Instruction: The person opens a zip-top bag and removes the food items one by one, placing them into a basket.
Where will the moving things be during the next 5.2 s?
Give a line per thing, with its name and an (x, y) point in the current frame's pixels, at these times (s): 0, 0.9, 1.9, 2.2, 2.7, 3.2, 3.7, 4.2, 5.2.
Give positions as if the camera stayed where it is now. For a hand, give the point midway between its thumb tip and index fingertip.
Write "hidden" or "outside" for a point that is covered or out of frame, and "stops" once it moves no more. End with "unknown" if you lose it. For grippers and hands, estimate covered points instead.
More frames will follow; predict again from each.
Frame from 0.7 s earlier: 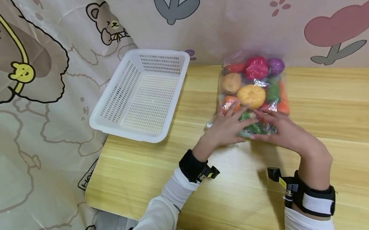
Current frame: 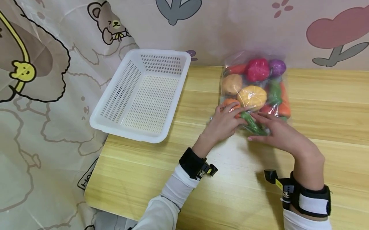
left hand: (247, 125) (246, 113) (244, 110) (242, 109) (234, 104) (234, 104) (234, 104) (233, 107) (227, 97)
right hand: (254, 127) (264, 126) (280, 113) (285, 107) (289, 102) (294, 104) (302, 103) (301, 104) (305, 111)

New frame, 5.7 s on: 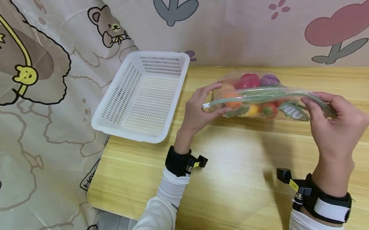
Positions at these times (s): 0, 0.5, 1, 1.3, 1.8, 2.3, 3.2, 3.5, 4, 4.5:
clear zip-top bag of toy vegetables: (257, 96) (257, 97) (255, 102) stops
left hand: (228, 98) (234, 106) (238, 109) (241, 112) (246, 116) (242, 116) (242, 117) (238, 113) (229, 108) (228, 108)
right hand: (319, 93) (317, 99) (287, 107) (255, 119) (242, 120) (252, 116) (250, 118) (258, 116) (273, 113) (277, 113)

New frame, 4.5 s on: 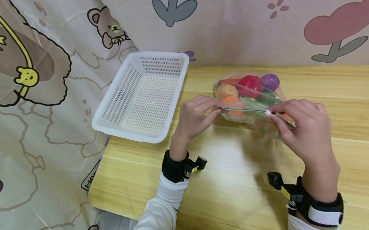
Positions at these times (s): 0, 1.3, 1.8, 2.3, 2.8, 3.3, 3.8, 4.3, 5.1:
right hand: (276, 112) (283, 112) (283, 112) (283, 112) (284, 113) (284, 113) (287, 113) stops

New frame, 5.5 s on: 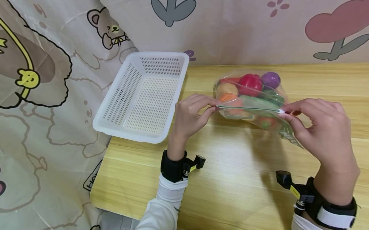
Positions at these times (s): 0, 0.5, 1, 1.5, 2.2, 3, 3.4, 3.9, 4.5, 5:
left hand: (222, 105) (221, 105) (219, 104) (217, 103) (215, 102) (212, 102) (211, 102) (210, 102) stops
right hand: (290, 111) (292, 112) (293, 110) (298, 110) (304, 109) (314, 109) (316, 108) (318, 108) (323, 111) (328, 109)

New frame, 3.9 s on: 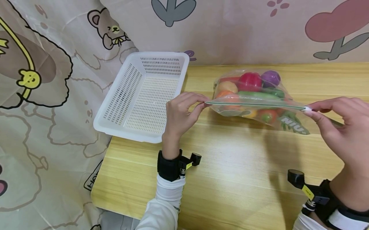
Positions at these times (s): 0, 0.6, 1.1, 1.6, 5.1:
left hand: (211, 101) (210, 101) (208, 101) (207, 101) (218, 114)
right hand: (318, 107) (323, 109) (328, 108) (334, 108) (337, 124)

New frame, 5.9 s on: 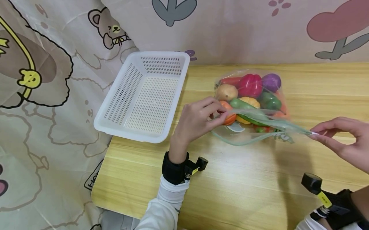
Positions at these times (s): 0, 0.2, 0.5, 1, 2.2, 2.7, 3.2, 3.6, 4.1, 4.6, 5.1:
clear zip-top bag of toy vegetables: (254, 107) (254, 108) (252, 109) (252, 109) (251, 106) (252, 107) (257, 102) stops
long green toy pepper: (250, 111) (250, 111) (250, 111) (250, 111) (250, 111) (250, 111) (250, 111) (253, 103) (251, 118) (243, 121) (240, 134)
left hand: (229, 113) (230, 112) (231, 110) (236, 117) (255, 124) (240, 126) (235, 115) (247, 110) (250, 109) (252, 119) (240, 129)
right hand: (319, 133) (310, 129) (286, 126) (283, 123) (280, 124) (273, 130) (263, 125) (260, 124) (263, 124) (265, 123) (265, 122)

